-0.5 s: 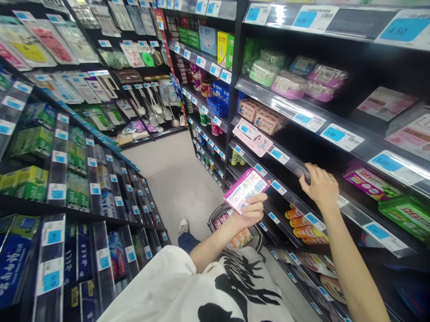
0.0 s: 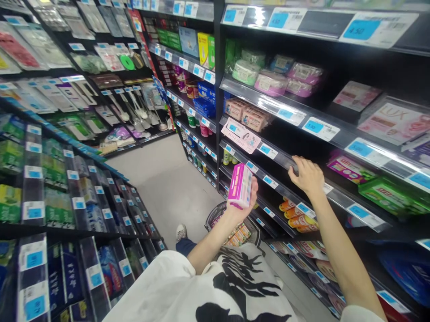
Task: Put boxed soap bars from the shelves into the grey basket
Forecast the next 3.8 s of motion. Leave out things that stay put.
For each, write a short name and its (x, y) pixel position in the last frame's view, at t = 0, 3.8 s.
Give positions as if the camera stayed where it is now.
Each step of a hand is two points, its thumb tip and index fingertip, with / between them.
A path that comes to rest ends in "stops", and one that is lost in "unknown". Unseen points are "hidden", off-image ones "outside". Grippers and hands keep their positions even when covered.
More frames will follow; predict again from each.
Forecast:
left hand: (242, 182)/(249, 175) (212, 244)/(214, 243)
right hand: (292, 169)/(293, 157) (293, 137)/(295, 132)

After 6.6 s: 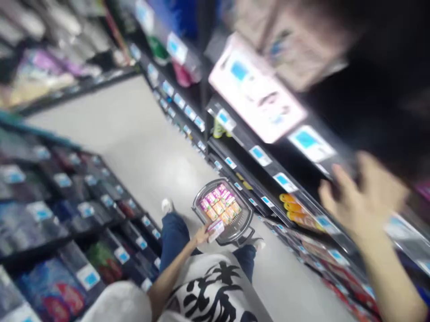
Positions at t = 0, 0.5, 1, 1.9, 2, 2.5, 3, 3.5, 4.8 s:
pink wrapped soap bar: (216, 231) (241, 251) (295, 278) (265, 282) (266, 281) (264, 269) (260, 269) (256, 262) (299, 310)
left hand: (219, 229)/(218, 226) (241, 250)/(240, 239) (288, 289)/(281, 256) (259, 260)/(254, 271) (262, 267)/(259, 257) (263, 269)/(253, 237) (258, 263)/(251, 235) (255, 253)/(249, 236) (278, 283)/(270, 253)

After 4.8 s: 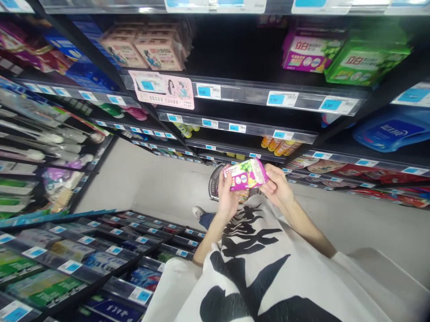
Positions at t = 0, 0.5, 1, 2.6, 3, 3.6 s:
pink wrapped soap bar: (245, 175) (243, 166) (245, 179) (261, 162) (262, 164) (247, 163)
left hand: (231, 172)/(232, 167) (228, 170)/(215, 157) (225, 190)/(218, 164) (274, 176)/(266, 158) (271, 178)/(262, 157) (244, 178)/(236, 157)
right hand: (264, 171)/(269, 180) (260, 181)/(269, 166) (256, 196)/(263, 195) unknown

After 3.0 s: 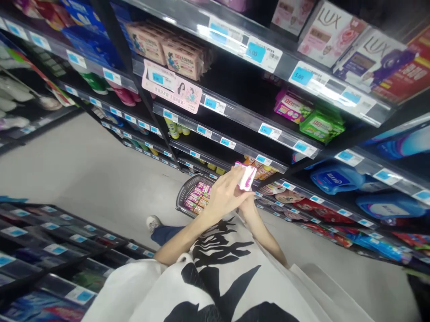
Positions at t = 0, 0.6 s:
pink wrapped soap bar: (246, 175) (233, 171)
left hand: (251, 190)/(247, 169) (228, 183)/(225, 164)

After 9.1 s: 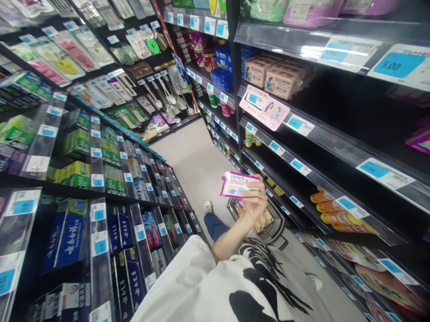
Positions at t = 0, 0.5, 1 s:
pink wrapped soap bar: (240, 185) (263, 175) (277, 179)
left hand: (254, 183)/(256, 177) (262, 173)/(252, 167) (279, 181)/(270, 167)

